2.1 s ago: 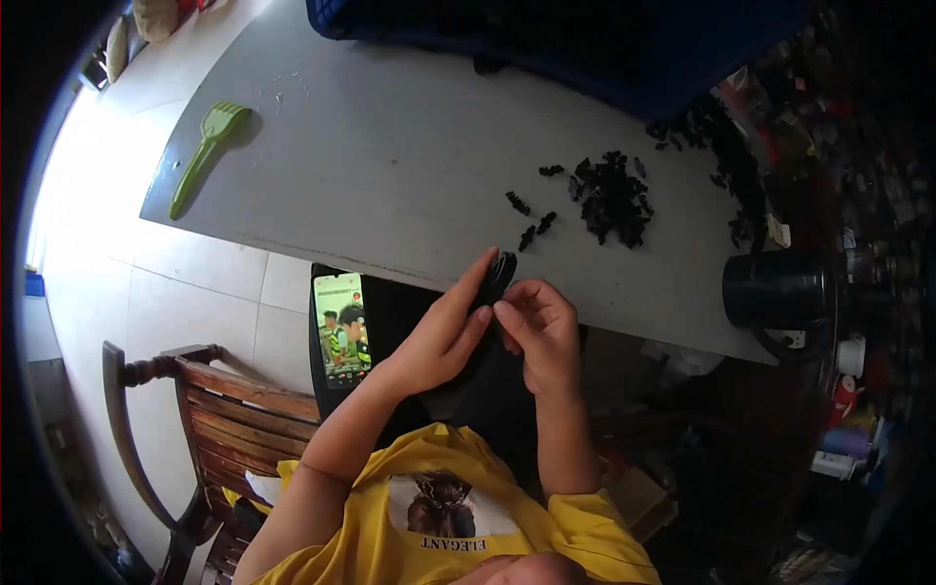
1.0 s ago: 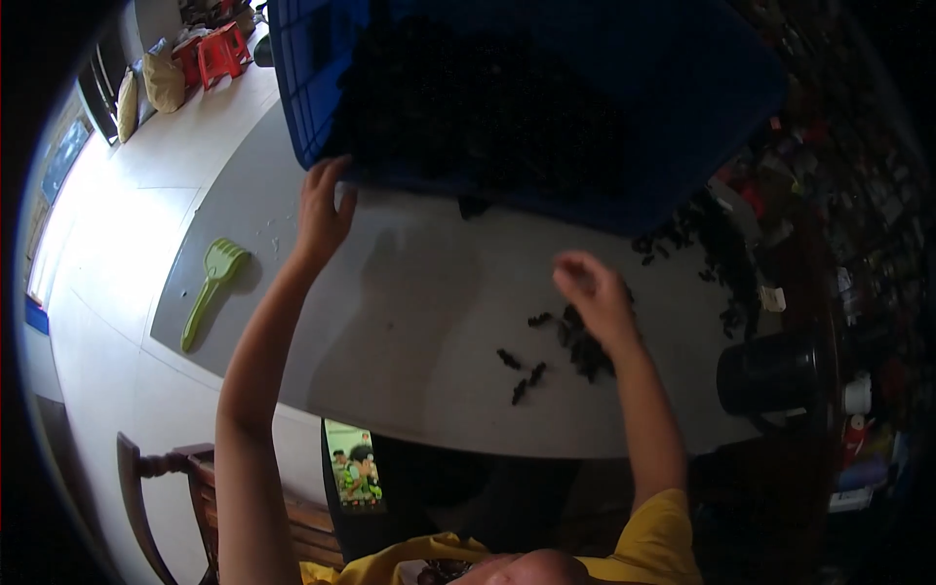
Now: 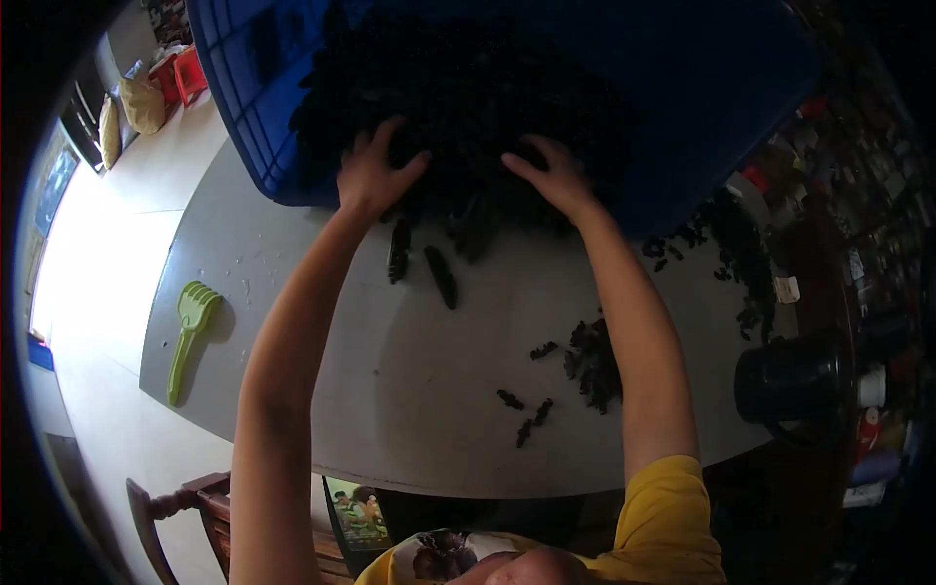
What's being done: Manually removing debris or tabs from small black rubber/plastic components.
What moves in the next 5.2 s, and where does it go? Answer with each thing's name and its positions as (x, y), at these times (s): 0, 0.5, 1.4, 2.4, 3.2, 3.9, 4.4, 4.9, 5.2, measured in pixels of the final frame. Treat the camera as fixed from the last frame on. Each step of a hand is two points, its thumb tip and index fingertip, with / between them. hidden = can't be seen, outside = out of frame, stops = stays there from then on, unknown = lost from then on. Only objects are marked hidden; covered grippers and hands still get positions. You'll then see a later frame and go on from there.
bunch of black plastic parts: (462, 183) (474, 241) (479, 358) (444, 344) stops
oblong black plastic part: hidden hidden hidden (499, 432) (464, 487) (499, 519) (547, 462) (519, 517) (514, 511)
oblong black plastic part: hidden hidden hidden hidden (399, 434) (399, 434) (380, 449) (454, 488) (475, 495)
small black plastic insert: hidden hidden hidden hidden hidden hidden (515, 456) (484, 510) hidden
left hand: (424, 158)/(398, 116) (450, 239)/(445, 191) (426, 347)/(438, 316) (471, 433)/(490, 416) (454, 506)/(467, 468) (479, 548)/(498, 497) (388, 449)/(372, 426) (444, 497)/(452, 458) (468, 517)/(461, 463)
right hand: (505, 160)/(530, 132) (499, 238)/(512, 194) (515, 362)/(528, 328) (501, 442)/(509, 436) (503, 515)/(502, 505) (491, 531)/(496, 518) (514, 467)/(522, 462) (480, 522)/(482, 513) (481, 512)/(486, 502)

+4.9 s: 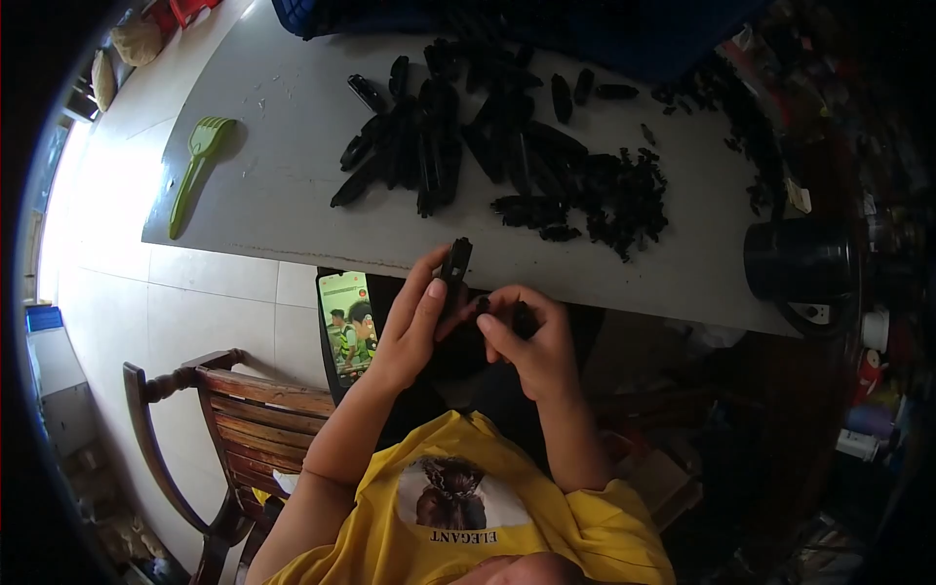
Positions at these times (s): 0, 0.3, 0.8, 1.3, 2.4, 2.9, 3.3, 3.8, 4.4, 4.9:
oblong black plastic part: (522, 317) (517, 311) (590, 316) hidden hidden hidden hidden hidden hidden hidden
oblong black plastic part: (453, 271) (475, 278) (555, 309) (577, 249) (539, 318) hidden hidden hidden hidden hidden
oblong black plastic part: hidden hidden hidden (437, 178) (501, 304) (545, 325) hidden hidden hidden hidden
oblong black plastic part: hidden hidden hidden (522, 206) (522, 206) (522, 206) (538, 203) (508, 221) (552, 295) (559, 234)
left hand: (442, 282)/(454, 248) (466, 316)/(463, 243) (406, 226)/(442, 178) (430, 201)/(438, 168) (476, 337)/(499, 274) (442, 292)/(464, 265) (523, 210)/(526, 191) (490, 214)/(507, 200) (517, 323)/(548, 269) (505, 172)/(526, 155)
right hand: (479, 320)/(482, 310) (481, 306)/(487, 301) (562, 310)/(564, 296) (573, 248)/(576, 237) (497, 315)/(505, 309) (514, 306)/(522, 287) (579, 242)/(576, 233) (543, 257)/(543, 255) (540, 298)/(547, 290) (543, 232)/(553, 219)

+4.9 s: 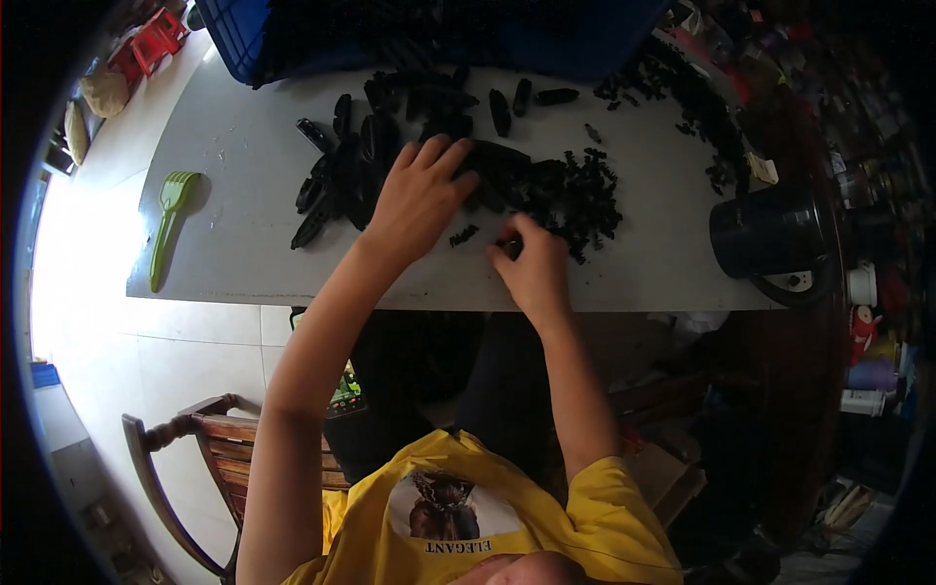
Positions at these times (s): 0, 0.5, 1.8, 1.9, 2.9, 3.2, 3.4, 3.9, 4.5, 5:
oblong black plastic part: (510, 246) (538, 287) hidden hidden hidden hidden hidden hidden hidden hidden
oblong black plastic part: hidden (466, 220) (492, 263) (493, 269) hidden hidden hidden hidden hidden hidden
oblong black plastic part: hidden hidden (392, 244) (391, 248) (450, 320) hidden hidden hidden hidden hidden
oblong black plastic part: hidden hidden (417, 205) (417, 205) (417, 205) (420, 209) (442, 234) (457, 256) (558, 273) (550, 262)
left hand: (450, 193)/(469, 173) (455, 223)/(467, 209) (368, 261)/(385, 219) (371, 262)/(390, 218) (434, 333)/(447, 280) (401, 228)/(420, 187) (425, 242)/(435, 218) (453, 275)/(455, 226) (466, 263)/(477, 215) (422, 218)/(412, 187)
right hand: (497, 245)/(505, 231) (503, 279)/(503, 274) (460, 261)/(464, 250) (456, 268)/(462, 258) (451, 331)/(452, 322) (522, 234)/(526, 228) (522, 235)/(531, 231) (466, 304)/(468, 289) (549, 275)/(554, 254) (519, 262)/(525, 265)

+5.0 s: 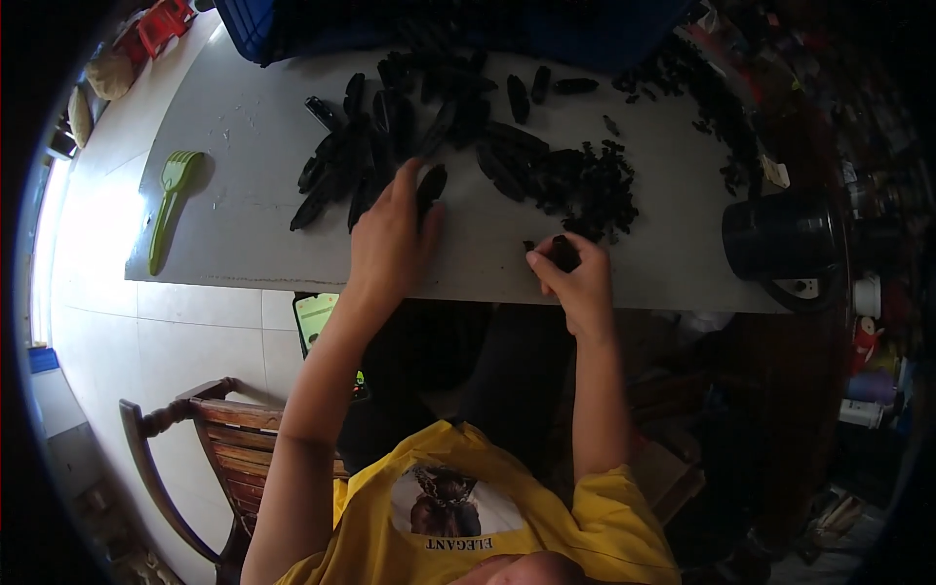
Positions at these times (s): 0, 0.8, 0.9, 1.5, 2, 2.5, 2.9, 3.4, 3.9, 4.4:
oblong black plastic part: (563, 254) (532, 295) (518, 307) (528, 310) (485, 343) (484, 372) (553, 334) hidden hidden hidden
oblong black plastic part: (430, 190) (475, 255) (479, 256) (494, 288) (469, 331) (470, 361) (523, 376) (577, 238) (514, 319) (518, 342)
oblong black plastic part: hidden (358, 205) (358, 205) (358, 205) (358, 205) (358, 205) (358, 197) (399, 246) (443, 288) (466, 326)
left hand: (432, 204)/(422, 171) (480, 280)/(472, 227) (477, 289)/(471, 222) (489, 327)/(483, 251) (452, 376)/(459, 311) (316, 365)/(312, 331) (367, 217)/(369, 187) (381, 249)/(385, 210) (446, 317)/(433, 252) (466, 357)/(456, 287)
right hand: (531, 253)/(537, 256) (501, 300)/(501, 293) (489, 310)/(487, 301) (497, 301)/(505, 305) (461, 341)/(471, 338) (473, 349)/(480, 347) (528, 322)/(525, 313) (576, 234)/(582, 227) (473, 319)/(475, 311) (480, 331)/(487, 324)

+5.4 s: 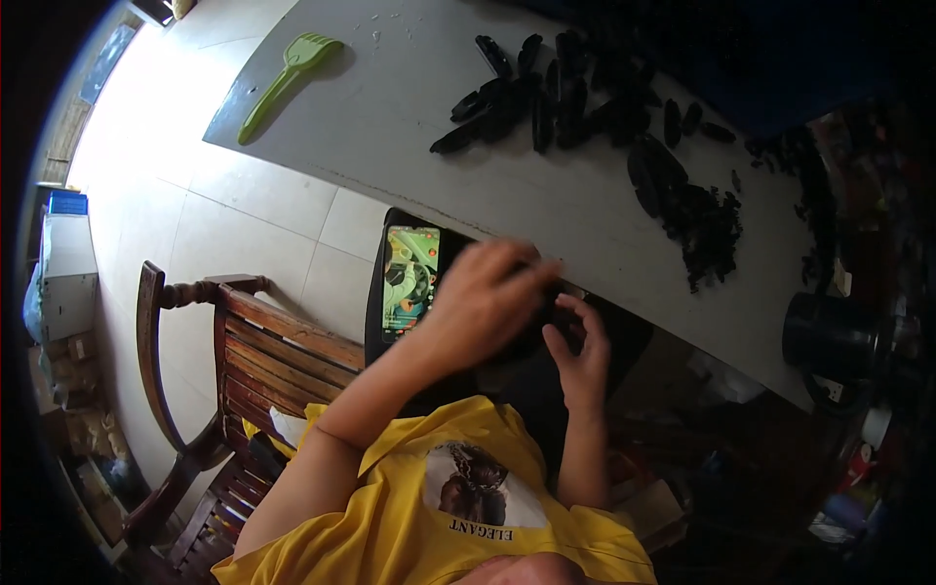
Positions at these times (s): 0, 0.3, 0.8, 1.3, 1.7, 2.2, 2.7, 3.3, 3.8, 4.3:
oblong black plastic part: (458, 137) (447, 130) (530, 251) (544, 290) (541, 282) (545, 280) (593, 322) (660, 273) (675, 267) (696, 270)
oblong black plastic part: hidden hidden hidden hidden hidden hidden hidden (643, 173) (607, 220) (590, 262)
left hand: (526, 297)/(556, 264) (450, 147)/(448, 113) (513, 263)/(525, 238) (535, 302)/(543, 277) (529, 298)/(538, 274) (534, 297)/(545, 265) (565, 352)/(593, 287) (620, 228)/(649, 203) (604, 236)/(603, 209) (584, 269)/(586, 261)
right hand: (551, 322)/(562, 304) (620, 314)/(621, 307) (664, 284)/(675, 277) (656, 260)/(659, 240) (596, 266)/(605, 260) (569, 325)/(569, 316) (579, 333)/(585, 314) (656, 280)/(668, 250) (672, 264)/(673, 247) (670, 256)/(671, 260)

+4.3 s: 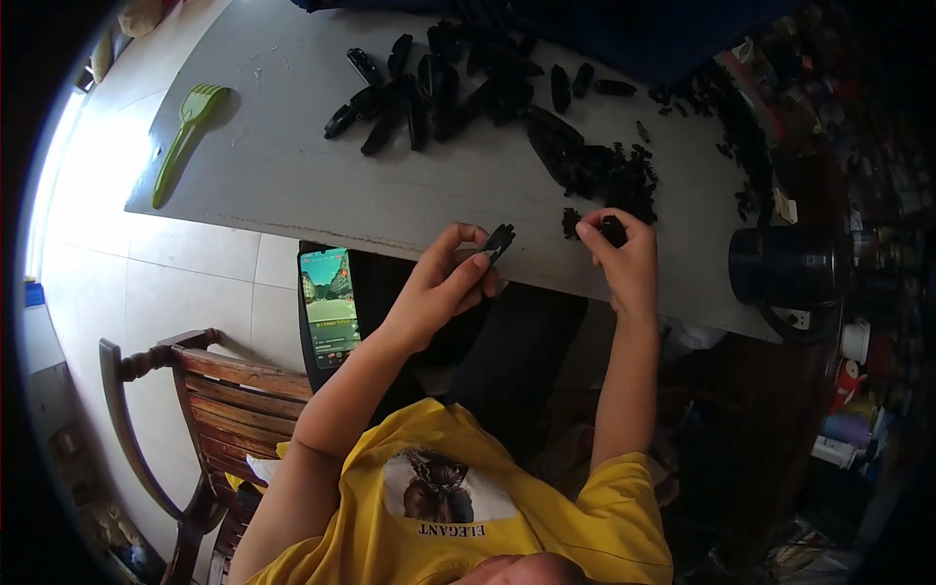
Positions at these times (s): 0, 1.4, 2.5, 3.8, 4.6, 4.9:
oblong black plastic part: (491, 249) (577, 316) (556, 290) hidden hidden hidden
oblong black plastic part: hidden hidden (415, 119) (411, 179) (499, 228) (517, 256)
left hand: (484, 256)/(488, 248) (496, 275)/(510, 220) (466, 272)/(476, 234) (415, 188)/(406, 159) (485, 259)/(486, 205) (496, 285)/(518, 222)
right hand: (580, 223)/(582, 227) (603, 286)/(582, 292) (513, 283)/(515, 278) (591, 224)/(592, 218) (504, 268)/(505, 260) (522, 258)/(533, 239)

